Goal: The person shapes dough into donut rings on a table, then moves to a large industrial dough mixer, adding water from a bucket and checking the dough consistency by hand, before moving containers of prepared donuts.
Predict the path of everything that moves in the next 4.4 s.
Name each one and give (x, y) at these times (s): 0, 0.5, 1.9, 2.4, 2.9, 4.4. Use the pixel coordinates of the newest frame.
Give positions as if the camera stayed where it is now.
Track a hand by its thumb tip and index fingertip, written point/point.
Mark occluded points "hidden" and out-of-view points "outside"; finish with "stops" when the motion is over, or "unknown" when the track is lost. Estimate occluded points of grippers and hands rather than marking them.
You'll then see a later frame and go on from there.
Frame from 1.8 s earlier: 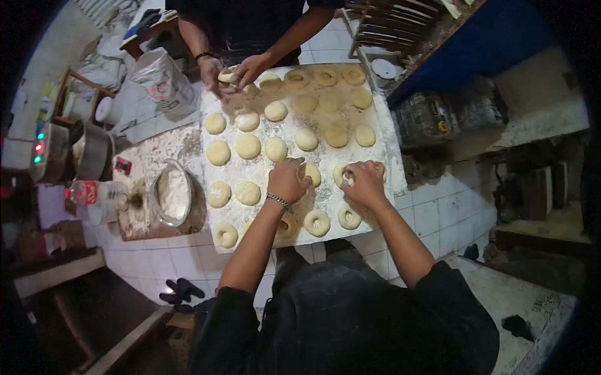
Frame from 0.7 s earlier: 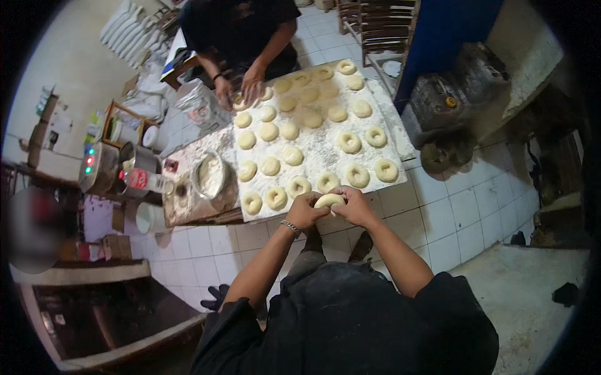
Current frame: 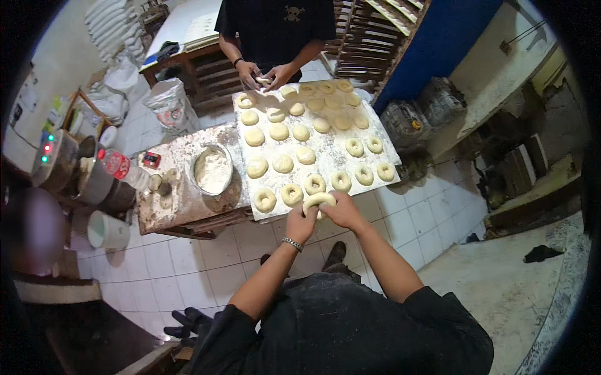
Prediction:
pale dough piece shaped into a ring: (319, 201) (330, 210) (330, 155) stops
pale dough piece shaped into a ring: (306, 156) (306, 156) (306, 156) (306, 162) (331, 181) (329, 178)
left hand: (310, 208)/(311, 207) (316, 190)/(329, 201) (326, 174)/(315, 171) (304, 161)/(301, 152) (336, 183)/(330, 181) (323, 175)/(324, 174)
right hand: (318, 211)/(318, 207) (333, 218)/(335, 208) (339, 162)/(344, 161) (340, 157)/(348, 157) (338, 186)/(332, 178) (336, 178)/(331, 175)

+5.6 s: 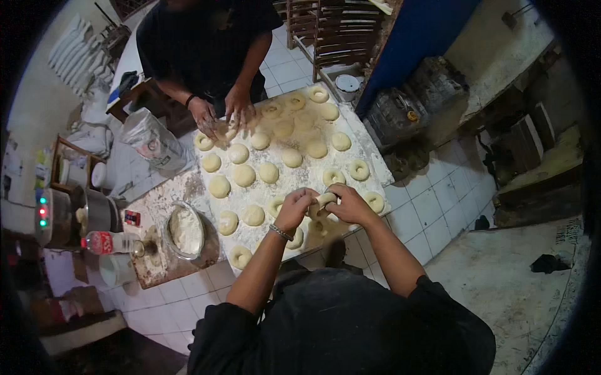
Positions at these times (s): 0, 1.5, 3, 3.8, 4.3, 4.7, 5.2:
pale dough piece shaped into a ring: (323, 202) (351, 210) (309, 192) stops
pale dough piece shaped into a ring: (277, 206) (277, 206) (297, 209) (282, 203) (277, 202) stops
pale dough piece shaped into a ring: (254, 215) (254, 215) (254, 215) (254, 215) (258, 215) (259, 229) (241, 246)
left hand: (310, 195)/(316, 199) (335, 196)/(349, 215) (292, 213)/(289, 204) (277, 212)/(279, 216) (254, 217)/(253, 206) (253, 234)/(254, 228) (231, 253)/(228, 243)
right hand: (326, 208)/(327, 201) (350, 196)/(346, 213) (299, 216)/(300, 209) (292, 209)/(298, 202) (283, 204)/(294, 197) (259, 239)/(258, 228) (242, 259)/(241, 249)

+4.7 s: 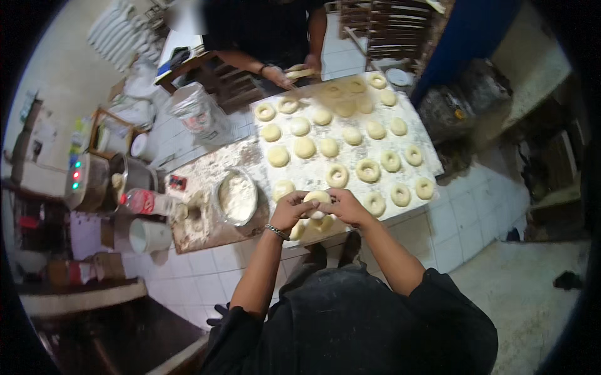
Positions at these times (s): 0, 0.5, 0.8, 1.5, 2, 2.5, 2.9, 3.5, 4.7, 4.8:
pale dough piece shaped into a ring: (317, 199) (298, 213) (283, 225) (303, 229) (317, 226) (309, 188) stops
pale dough piece shaped into a ring: (283, 189) (283, 189) (283, 189) (283, 189) (283, 189) (283, 189) (284, 194) (286, 202) (269, 225) (270, 223)
left hand: (313, 203)/(312, 198) (287, 219)/(285, 210) (268, 220)/(278, 224) (291, 221)/(302, 237) (308, 224)/(312, 220) (297, 208)/(291, 201) (298, 185)/(298, 174) (284, 205)/(280, 197) (262, 230)/(268, 225) (264, 229)/(271, 223)
right hand: (317, 208)/(316, 199) (298, 227)/(297, 218) (279, 230)/(281, 221) (294, 238)/(294, 238) (324, 239)/(321, 235) (315, 199)/(328, 201) (311, 192)/(322, 189) (316, 227)/(325, 218) (271, 235)/(275, 222) (274, 233)/(277, 222)

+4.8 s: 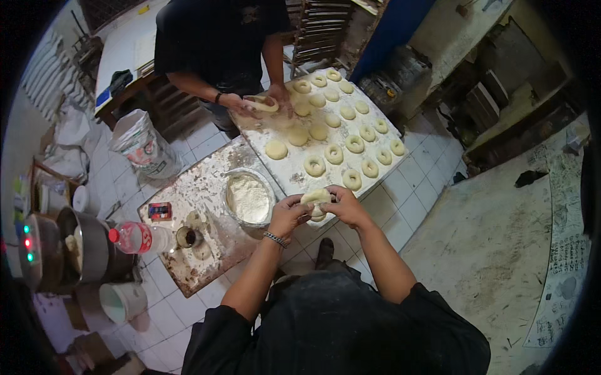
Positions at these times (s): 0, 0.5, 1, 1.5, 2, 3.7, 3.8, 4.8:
pale dough piece shaped into a ring: (316, 197) (339, 193) (336, 186) (332, 177) (346, 187) (294, 183) stops
pale dough piece shaped into a ring: (276, 149) (276, 149) (276, 149) (276, 149) (276, 149) (276, 149) (276, 149) (287, 168)
left hand: (309, 206)/(308, 201) (341, 199)/(336, 193) (331, 183)/(337, 191) (321, 165)/(329, 179) (342, 161)/(347, 179) (308, 199)/(293, 196) (307, 196)/(292, 194) (283, 173)/(282, 174)
right hand: (319, 206)/(316, 197) (345, 202)/(342, 189) (344, 197)/(340, 190) (338, 178)/(330, 172) (354, 162)/(347, 186) (298, 174)/(295, 166) (298, 175)/(295, 167) (289, 171)/(287, 164)

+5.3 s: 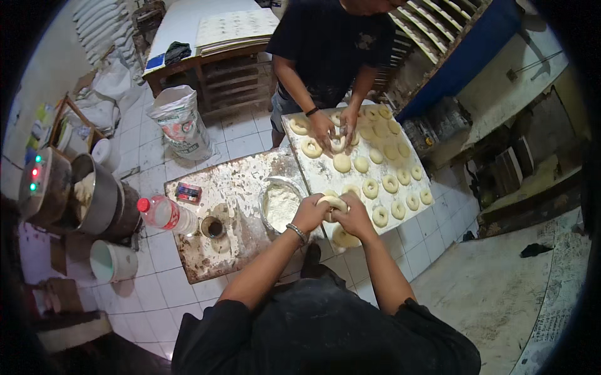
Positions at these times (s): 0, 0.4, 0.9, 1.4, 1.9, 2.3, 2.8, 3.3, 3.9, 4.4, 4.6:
pale dough piece shaped into a ring: (332, 203) (342, 195) (325, 205) (316, 175) hidden hidden hidden hidden hidden hidden hidden
dark gray cloth: (177, 52) (177, 52) (177, 52) (177, 52) (177, 52) (177, 52) (177, 52) (177, 52) (160, 63) (171, 44) (151, 47)
left hand: (323, 201)/(326, 206) (333, 184)/(335, 198) (328, 188)/(326, 199) (305, 223)/(296, 212) (153, 314)/(157, 312) (116, 271)/(110, 259) (87, 183)/(85, 167) (112, 146)/(115, 140) (152, 62)/(159, 67) (136, 73)/(140, 73) (106, 129)/(107, 132)
right hand: (335, 209)/(333, 201) (338, 205)/(333, 199) (336, 204)/(331, 202) (321, 177)/(329, 172) (357, 222)/(377, 220) (270, 286)/(278, 288) (147, 221)/(154, 225) (130, 75)/(137, 77) (161, 57)/(166, 58) (170, 41)/(178, 38) (131, 69)/(135, 64)

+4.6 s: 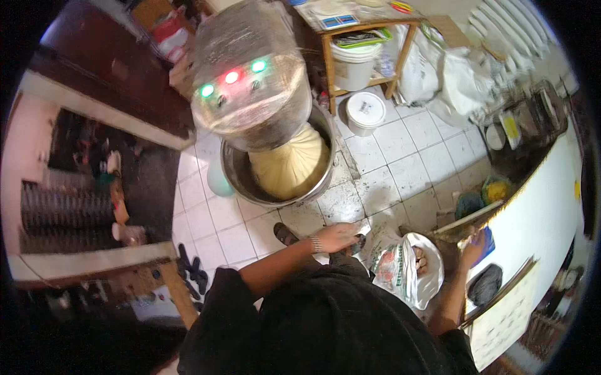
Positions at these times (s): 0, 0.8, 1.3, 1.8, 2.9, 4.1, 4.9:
teal plastic water scoop: (232, 173) (232, 173) (232, 173) (232, 173) (232, 173) (202, 168) (284, 160)
left hand: (352, 242)/(355, 231) (276, 300)/(278, 297) (272, 273)/(271, 269) (282, 282)/(283, 274) (257, 279)/(258, 276) (195, 249)/(197, 247) (207, 252)/(209, 250)
right hand: (466, 234)/(474, 234) (290, 156)/(302, 151) (275, 154)/(283, 152) (286, 168)/(291, 167) (235, 179)/(241, 179) (203, 184)/(213, 183) (280, 187)/(287, 183)

